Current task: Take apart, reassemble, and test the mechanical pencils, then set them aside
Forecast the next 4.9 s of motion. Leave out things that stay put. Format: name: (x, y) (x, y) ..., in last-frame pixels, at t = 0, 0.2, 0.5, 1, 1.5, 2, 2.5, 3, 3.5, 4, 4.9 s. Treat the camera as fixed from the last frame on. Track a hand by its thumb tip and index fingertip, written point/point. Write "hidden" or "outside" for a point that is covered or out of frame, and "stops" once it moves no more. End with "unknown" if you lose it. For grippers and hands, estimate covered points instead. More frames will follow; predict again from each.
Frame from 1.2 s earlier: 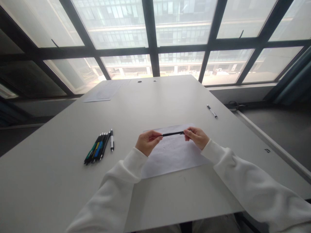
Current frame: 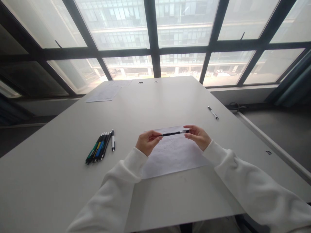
black mechanical pencil: (174, 133) (174, 134) (174, 134) (176, 135) (184, 136) (178, 132) (181, 133) (196, 131) (192, 138) (195, 136) (197, 134)
left hand: (163, 138)/(162, 136) (163, 139)/(162, 136) (163, 139)/(162, 138) (164, 140)/(163, 139) (167, 141)/(167, 140) (164, 139)/(164, 137) (167, 140)/(167, 138) (162, 151)/(160, 136) (164, 158)/(161, 139) stops
right hand: (186, 135)/(184, 129) (186, 134)/(184, 132) (187, 132)/(187, 137) (187, 131)/(188, 137) (184, 136)/(180, 134) (195, 125)/(183, 128) (196, 124)/(182, 129) (188, 130)/(187, 129) (179, 139)/(182, 141) (181, 134)/(184, 138) (208, 119)/(205, 127)

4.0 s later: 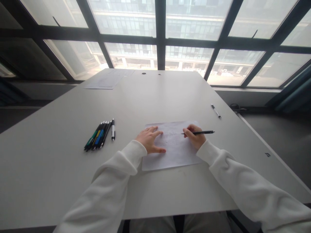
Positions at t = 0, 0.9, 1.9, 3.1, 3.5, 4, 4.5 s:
black mechanical pencil: (198, 133) (201, 131) (192, 129) (214, 110) stops
right hand: (184, 130)/(187, 134) (214, 117)/(210, 124) (189, 130)/(187, 122) (211, 109)/(212, 110) (211, 110)/(212, 110) (214, 110)/(214, 110) (213, 110)/(215, 110)

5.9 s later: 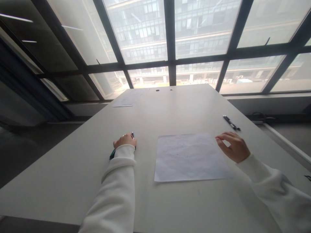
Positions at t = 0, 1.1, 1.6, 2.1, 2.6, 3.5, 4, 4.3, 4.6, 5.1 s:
white mechanical pencil with black grip: (132, 140) (169, 143) (172, 142) (188, 141) (190, 141) stops
left hand: (135, 140)/(133, 139) (167, 145)/(170, 140) (168, 144)/(171, 139) (181, 153)/(182, 134) (179, 144)/(179, 142) (175, 141)/(175, 140) stops
right hand: (219, 140)/(217, 141) (209, 150)/(203, 141) (208, 147)/(205, 141) (199, 144)/(195, 142) (204, 141)/(200, 138) (207, 139)/(204, 138) (206, 139)/(203, 138) (206, 138)/(204, 138) (207, 138)/(204, 139) (207, 138)/(204, 141)

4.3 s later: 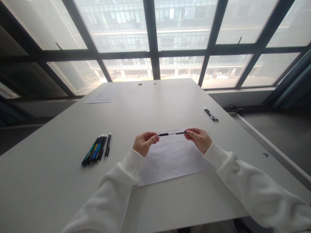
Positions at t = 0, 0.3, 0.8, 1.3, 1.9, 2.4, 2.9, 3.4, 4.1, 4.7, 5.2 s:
left hand: (157, 136)/(157, 136) (157, 136)/(157, 136) (158, 136)/(157, 136) (159, 137)/(158, 136) (159, 137)/(158, 137) (159, 138)/(158, 136) (159, 137)/(159, 136) (160, 138)/(158, 136) (158, 136)/(159, 138) (161, 139)/(159, 137) (163, 140)/(162, 137)

